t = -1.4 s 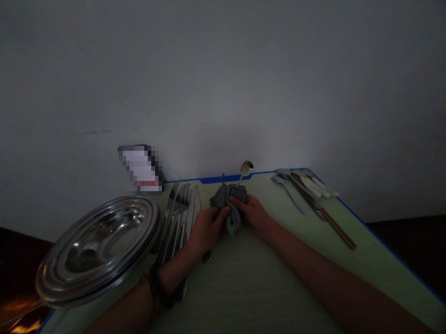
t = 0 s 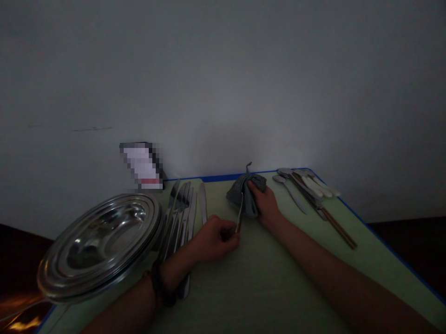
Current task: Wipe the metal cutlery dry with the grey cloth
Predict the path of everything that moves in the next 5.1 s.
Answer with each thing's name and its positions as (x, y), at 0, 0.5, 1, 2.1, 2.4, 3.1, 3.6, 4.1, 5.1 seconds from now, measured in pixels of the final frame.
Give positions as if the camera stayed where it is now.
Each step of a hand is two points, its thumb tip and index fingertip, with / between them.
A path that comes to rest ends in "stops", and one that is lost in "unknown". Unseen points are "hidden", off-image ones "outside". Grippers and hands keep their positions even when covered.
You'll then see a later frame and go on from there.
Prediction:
grey cloth: (245, 193) (244, 196) (247, 194) (238, 209) (236, 209) (239, 202) (239, 202) (245, 196) (242, 198)
metal spoon: (241, 209) (240, 213) (235, 194) (245, 200) (244, 199) (245, 189) (287, 166) (292, 177) (286, 175)
left hand: (237, 238)/(226, 245) (240, 226)/(232, 238) (233, 214)/(232, 229) unknown
right hand: (248, 182)/(247, 182) (244, 185)/(247, 182) (251, 184)/(254, 171) (242, 187)/(239, 195) (241, 188)/(238, 194) (242, 183)/(239, 188) (282, 168)/(276, 169) (291, 182)/(291, 185) (282, 183)/(284, 181)

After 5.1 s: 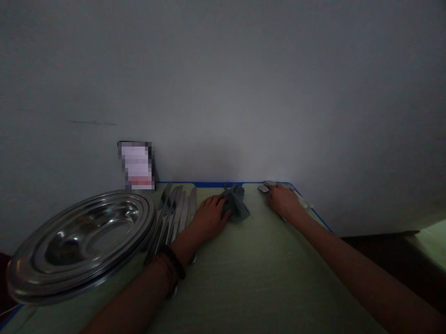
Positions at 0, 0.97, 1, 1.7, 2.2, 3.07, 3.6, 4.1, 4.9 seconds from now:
grey cloth: (236, 203) (236, 203) (236, 202) (241, 192) (239, 203) (246, 197) (242, 189) (256, 197) (232, 204)
metal table knife: (192, 207) (199, 200) (200, 200) (215, 207) (219, 189) (235, 191) (228, 209) (243, 222) (240, 185)
left hand: (232, 211)/(230, 200) (208, 217)/(205, 217) (208, 216)/(206, 215) (217, 203)/(220, 208) (217, 201)/(219, 194) (227, 211)/(230, 209) (230, 215)/(228, 209) (238, 245)/(244, 232) (232, 226)/(231, 233)
right hand: (270, 193)/(271, 192) (238, 206)/(246, 190) (239, 207)/(245, 190) (254, 196)/(250, 192) (244, 194)/(240, 191) (253, 189)/(246, 189) (246, 192)/(243, 190) (257, 187)/(252, 194) (230, 205)/(231, 198)

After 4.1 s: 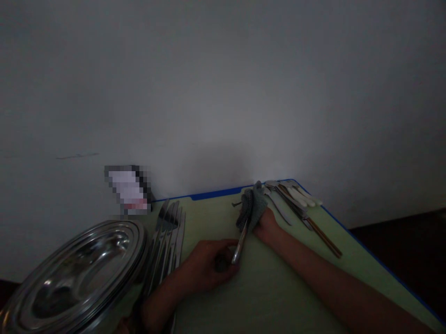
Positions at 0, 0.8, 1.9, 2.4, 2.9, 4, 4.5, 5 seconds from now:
grey cloth: (251, 207) (226, 220) (223, 217) (223, 190) (224, 194) (230, 205) (237, 204) (233, 205)
metal table knife: (242, 237) (234, 195) (224, 193) (225, 219) (223, 215) (229, 215) (231, 207) (223, 204)
left hand: (237, 266)/(244, 248) (229, 244)/(229, 251) (228, 236)/(225, 255) (230, 244)/(227, 229) (228, 243)/(227, 229) (227, 243)/(227, 234) (221, 230)/(222, 227) (217, 226)/(219, 224)
right hand: (252, 194)/(249, 203) (223, 221)/(226, 210) (221, 228)/(223, 214) (222, 184)/(220, 191) unknown

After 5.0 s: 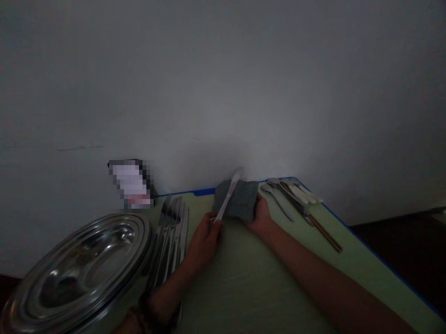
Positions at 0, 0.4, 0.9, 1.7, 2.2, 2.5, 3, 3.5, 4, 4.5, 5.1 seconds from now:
grey cloth: (236, 200) (234, 199) (228, 205) (225, 194) (223, 188) (223, 197) (222, 189) (230, 204) (237, 199) (228, 204) (228, 208)
metal table knife: (227, 199) (228, 197) (226, 219) (228, 218) (227, 213) (227, 219) (227, 214) (229, 222) (235, 215) (229, 209) (231, 207)
left hand: (222, 220)/(223, 218) (227, 225)/(228, 233) (230, 230)/(229, 241) (232, 230)/(232, 237) (231, 229)/(229, 238) (231, 230)/(232, 236) (231, 230)/(231, 238) (234, 232)/(234, 237) (232, 231)/(234, 240) (226, 223)/(226, 234) (233, 233)/(230, 248)
right hand: (247, 190)/(239, 187) (238, 195)/(233, 193) (230, 198)/(229, 193) unknown

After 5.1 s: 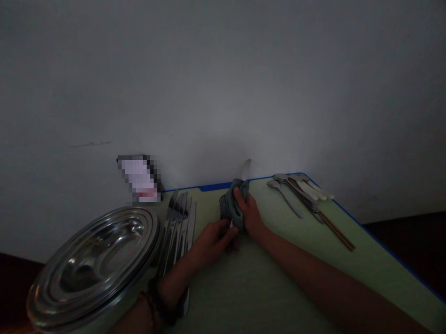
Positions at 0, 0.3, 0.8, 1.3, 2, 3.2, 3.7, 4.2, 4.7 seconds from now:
grey cloth: (233, 203) (233, 202) (232, 203) (233, 198) (242, 172) (238, 206) stops
metal table knife: (237, 202) (237, 199) (236, 198) (238, 198) (237, 202) (234, 206) (216, 186) (221, 188) (214, 185)
left hand: (239, 229)/(236, 242) (237, 226)/(235, 241) (232, 224)/(234, 240) (236, 219)/(234, 238) (236, 222)/(236, 238) (240, 220)/(238, 230) (222, 207)/(218, 205) (229, 212)/(226, 213) (227, 210)/(217, 209)
right hand: (235, 191)/(232, 195) (225, 202)/(231, 190) (228, 195)/(232, 190) (236, 186)/(231, 194) (246, 157)/(241, 167) (243, 195)/(240, 198) (251, 193)/(242, 189) (246, 188)/(237, 190) (249, 186)/(237, 189)

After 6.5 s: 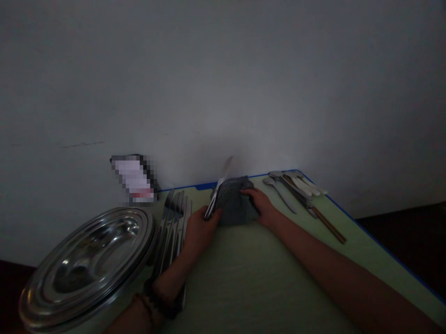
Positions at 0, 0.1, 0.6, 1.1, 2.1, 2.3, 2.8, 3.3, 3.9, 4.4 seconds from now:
grey cloth: (236, 201) (236, 200) (235, 195) (239, 192) (239, 187) (237, 187) (249, 183) (238, 187) (238, 195) (241, 195)
metal table knife: (217, 189) (216, 189) (236, 192) (234, 188) (230, 207) (229, 207) (229, 196) (227, 203) (233, 207) (235, 207)
left hand: (221, 210)/(219, 217) (221, 209)/(219, 214) (224, 214)/(227, 220) (222, 212)/(226, 219) (225, 220)/(224, 234) (225, 219)/(224, 234) (222, 213)/(224, 227) (224, 216)/(226, 226) (227, 220)/(227, 229) (228, 221)/(227, 232)
right hand: (241, 192)/(238, 188) (244, 189)/(238, 188) (252, 180)/(241, 180) (245, 185)/(240, 184) (247, 182)/(244, 183) (244, 184)/(241, 185) (258, 178)/(253, 176) (249, 184)/(247, 184) (252, 176)/(244, 181) (255, 176)/(247, 182)

